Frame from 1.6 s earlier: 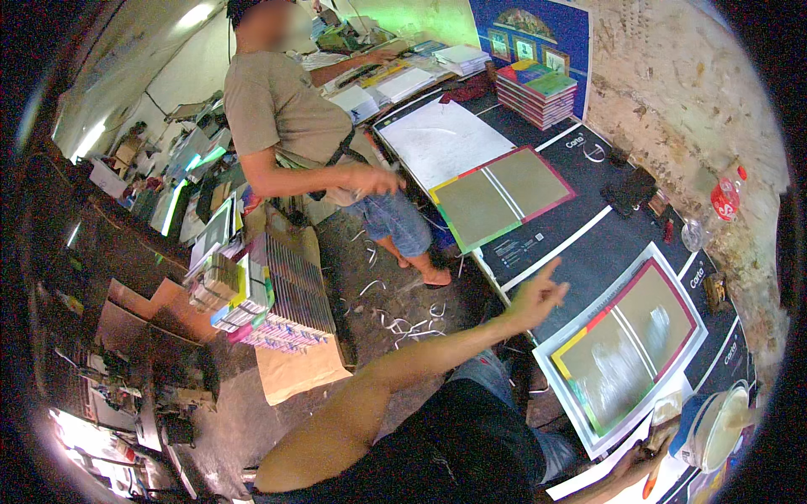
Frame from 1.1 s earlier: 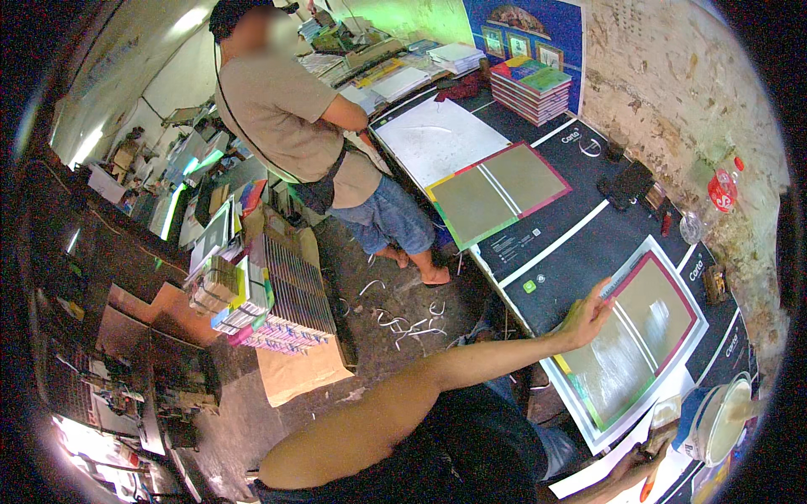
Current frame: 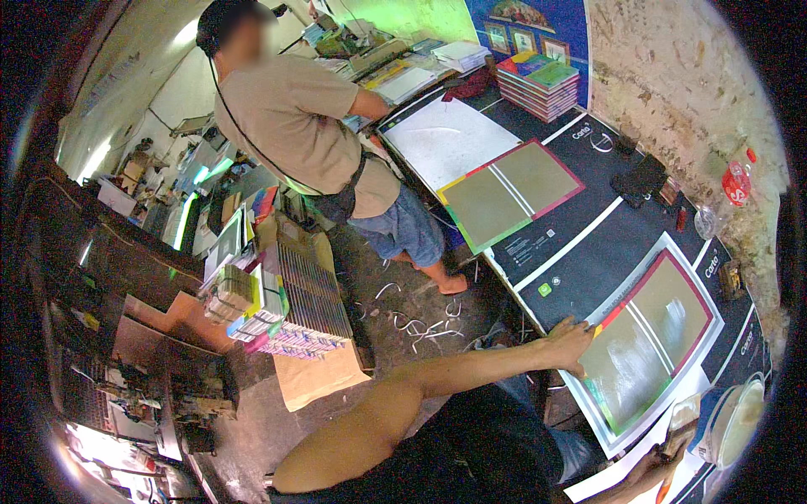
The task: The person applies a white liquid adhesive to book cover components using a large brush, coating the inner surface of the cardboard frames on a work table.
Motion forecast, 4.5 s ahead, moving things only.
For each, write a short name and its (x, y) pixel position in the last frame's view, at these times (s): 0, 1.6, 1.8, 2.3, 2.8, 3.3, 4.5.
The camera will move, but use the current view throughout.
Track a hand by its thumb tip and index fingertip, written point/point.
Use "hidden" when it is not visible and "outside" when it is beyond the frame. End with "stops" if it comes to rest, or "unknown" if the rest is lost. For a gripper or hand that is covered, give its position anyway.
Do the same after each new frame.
left hand: (576, 382)/(593, 327) (572, 350)/(573, 347) (572, 352)/(571, 344) (570, 355)/(568, 344) (571, 350)/(569, 343) (567, 349)/(567, 343) (574, 344)/(561, 340)

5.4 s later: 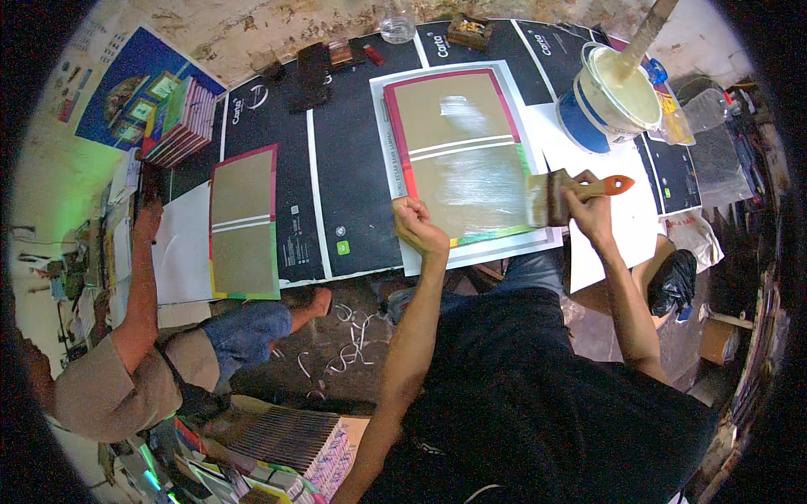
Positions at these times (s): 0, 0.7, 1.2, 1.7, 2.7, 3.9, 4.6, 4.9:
wide brush with orange-tipped handle: (571, 194) (607, 168) (481, 115) (598, 137) (473, 103) (490, 124) (484, 123) (474, 123)
left hand: (396, 205)/(418, 211) (404, 195)/(425, 210) (410, 192)/(428, 198) (406, 194)/(426, 201) (411, 196)/(420, 205) (395, 181)/(397, 195) (396, 180)/(401, 205) (392, 181)/(401, 202)
right hand: (563, 190)/(571, 188) (600, 161)/(604, 157) (486, 115)/(481, 96) (599, 125)/(595, 115) (470, 119)/(471, 112) (486, 115)/(481, 141) (484, 114)/(476, 130) (474, 114)/(465, 134)

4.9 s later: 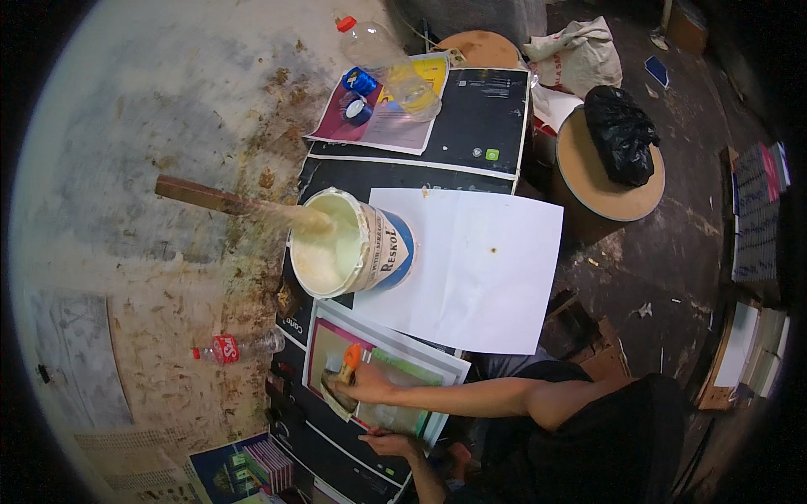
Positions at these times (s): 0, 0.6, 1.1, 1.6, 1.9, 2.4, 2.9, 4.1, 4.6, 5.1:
wide brush with orange-tipped handle: (343, 379) (345, 387) (342, 390) (335, 383) (310, 380) (296, 353) (294, 305) (292, 364) (300, 361) (297, 302)
left hand: (359, 437)/(381, 432) (361, 438)/(383, 432) (361, 439)/(384, 431) (361, 440)/(384, 431) (365, 442)/(385, 427) (373, 430)/(386, 420) (381, 429)/(392, 419) stops
right hand: (332, 386)/(351, 382) (337, 396)/(352, 392) (337, 394)/(348, 384) (326, 386)/(334, 376) (297, 390)/(301, 374) (289, 362)/(297, 352) (300, 314)/(300, 300) (299, 367)/(292, 363) (303, 366)/(300, 360) (299, 309)/(297, 300)

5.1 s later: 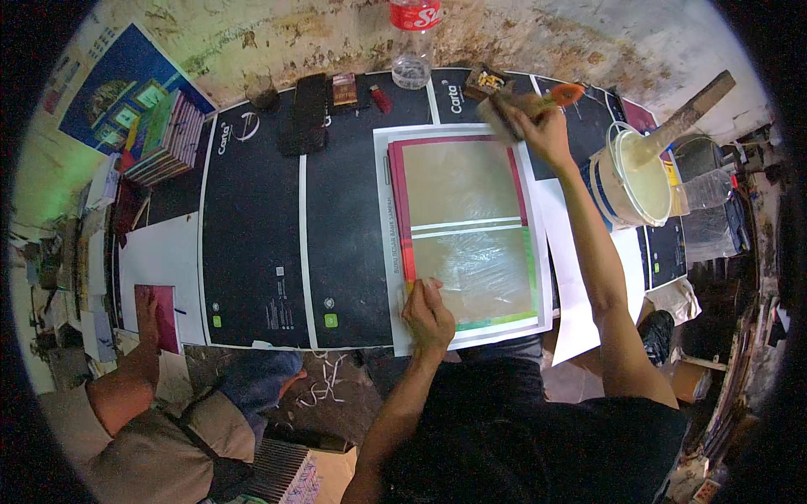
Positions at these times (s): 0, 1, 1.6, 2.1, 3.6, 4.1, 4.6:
wide brush with orange-tipped handle: (523, 110) (559, 229) (531, 335) (576, 275) (476, 244) (425, 237) (432, 203)
left hand: (429, 283)/(437, 287) (424, 282)/(432, 284) (401, 288)/(418, 286) (410, 286)/(427, 289) (401, 119)/(408, 132) (455, 116)/(436, 155) (466, 116)/(448, 142)
right hand: (515, 113)/(521, 108) (552, 224)/(558, 221) (544, 333)/(522, 336) (569, 274)/(575, 275) (479, 249)/(458, 242) (425, 250)/(408, 233) (439, 214)/(431, 194)

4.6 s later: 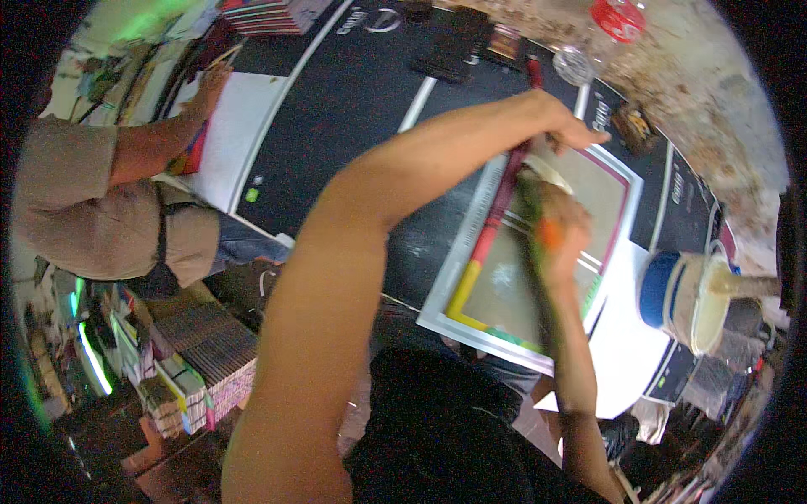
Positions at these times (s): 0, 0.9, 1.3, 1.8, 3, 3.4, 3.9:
wide brush with orange-tipped handle: (541, 202) (507, 255) (512, 291) (461, 336) (527, 307) (512, 365) (493, 361)
left hand: (609, 142)/(573, 152) (601, 149)/(562, 151) (599, 147)/(566, 143) (599, 145)/(564, 141) (593, 139)/(562, 129) (593, 150)/(565, 132) (592, 151)/(553, 141)
right hand: (541, 216)/(546, 193) (505, 278)/(514, 248) (505, 308)/(509, 284) (465, 350)/(464, 325) (524, 324)/(526, 294) (518, 376)/(511, 353) (500, 366)/(492, 346)

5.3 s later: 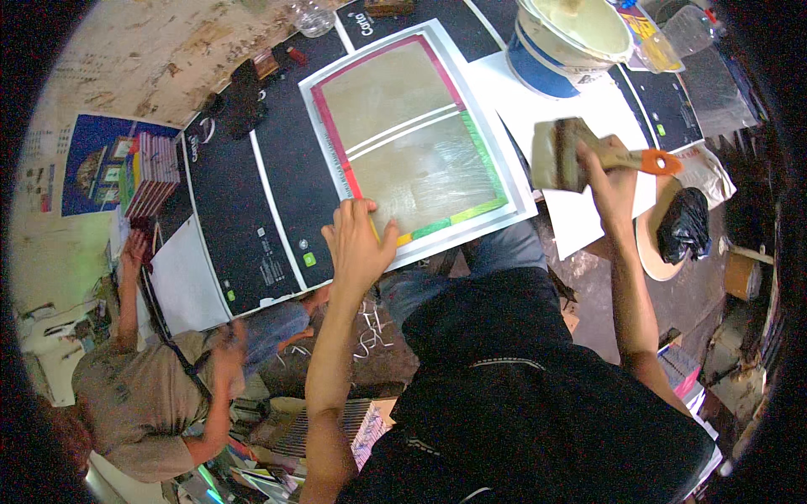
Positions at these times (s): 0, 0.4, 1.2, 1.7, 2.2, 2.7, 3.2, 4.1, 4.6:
wide brush with orange-tipped handle: (593, 156) (436, 144) (578, 168) (570, 142) (433, 63) (364, 45) (302, 52) (526, 174) (640, 225)
cardboard book cover with colourful edges: (406, 139) (406, 139) (406, 139) (406, 139) (406, 139) (406, 139) (406, 139) (406, 139) (365, 140)
left hand: (394, 229)/(375, 210) (409, 228)/(370, 204) (407, 227)/(367, 202) (407, 226)/(366, 200) (416, 224)/(377, 196) (422, 225)/(404, 194) (426, 227)/(408, 196) (382, 197)/(353, 173) (308, 149)/(310, 156)
right hand: (573, 148)/(579, 156) (425, 147)/(442, 145) (555, 164)/(567, 170) (544, 146)/(551, 147) (435, 75)/(429, 59) (365, 42)/(362, 33) (307, 59)/(307, 49) (523, 173)/(531, 176) (635, 216)/(636, 227)

